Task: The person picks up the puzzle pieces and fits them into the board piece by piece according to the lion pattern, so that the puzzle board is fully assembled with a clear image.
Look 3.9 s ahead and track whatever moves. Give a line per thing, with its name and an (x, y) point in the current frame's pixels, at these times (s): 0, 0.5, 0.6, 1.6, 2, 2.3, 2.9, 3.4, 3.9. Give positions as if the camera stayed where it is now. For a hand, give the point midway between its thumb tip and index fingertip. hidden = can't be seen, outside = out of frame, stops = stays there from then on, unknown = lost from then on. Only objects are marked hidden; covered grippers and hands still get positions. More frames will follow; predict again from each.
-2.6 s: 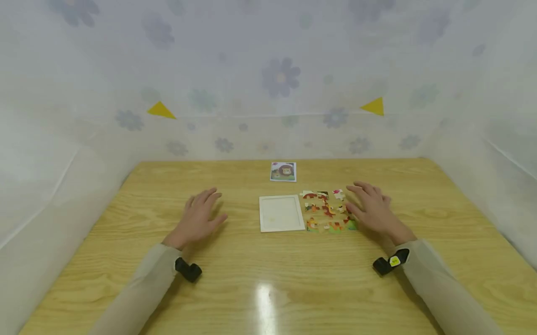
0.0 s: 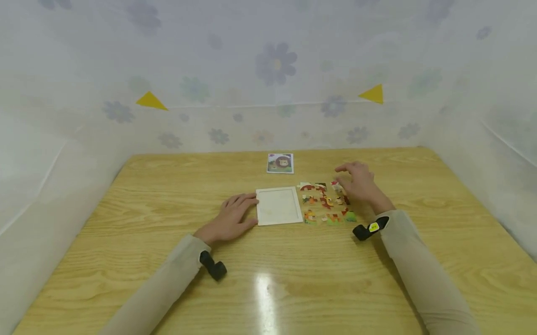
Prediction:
right hand: (338, 174) (338, 174) (338, 175) (335, 177) (334, 177) (334, 177) (338, 177) (335, 186) (326, 180)

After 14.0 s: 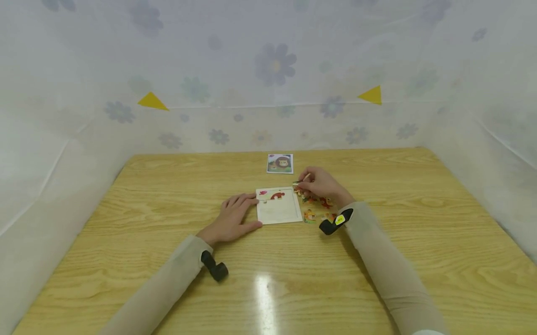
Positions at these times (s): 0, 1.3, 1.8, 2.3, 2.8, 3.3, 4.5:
puzzle piece with dark corner and mane: (299, 185) (286, 194) (286, 193) (286, 193) (286, 193) hidden hidden
puzzle piece with foliage and orange patch: (308, 199) (308, 199) (308, 199) (307, 197) (306, 196) (291, 196) (264, 203)
right hand: (301, 184) (291, 186) (304, 187) (311, 199) (311, 197) (295, 195) (269, 201)

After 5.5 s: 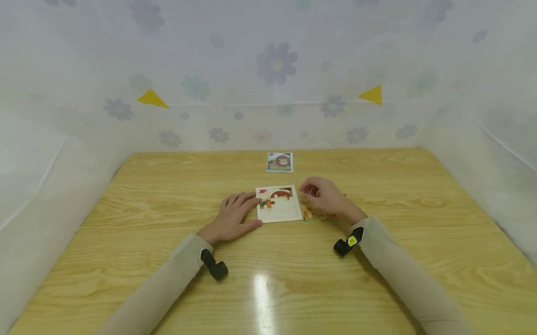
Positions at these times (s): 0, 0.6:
right hand: (304, 194) (326, 200)

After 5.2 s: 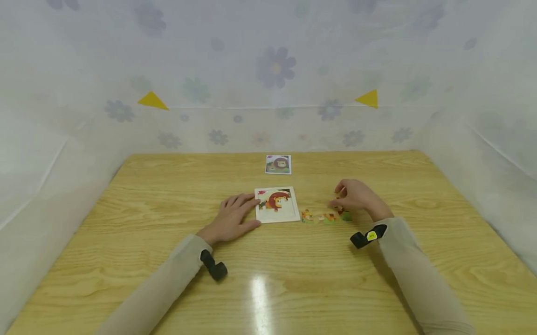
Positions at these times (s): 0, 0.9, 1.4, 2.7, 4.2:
yellow and red lion face puzzle piece: (337, 202) (331, 192) (308, 188) (286, 201) (285, 202)
right hand: (335, 198) (325, 197) (307, 187) (286, 201) (305, 213)

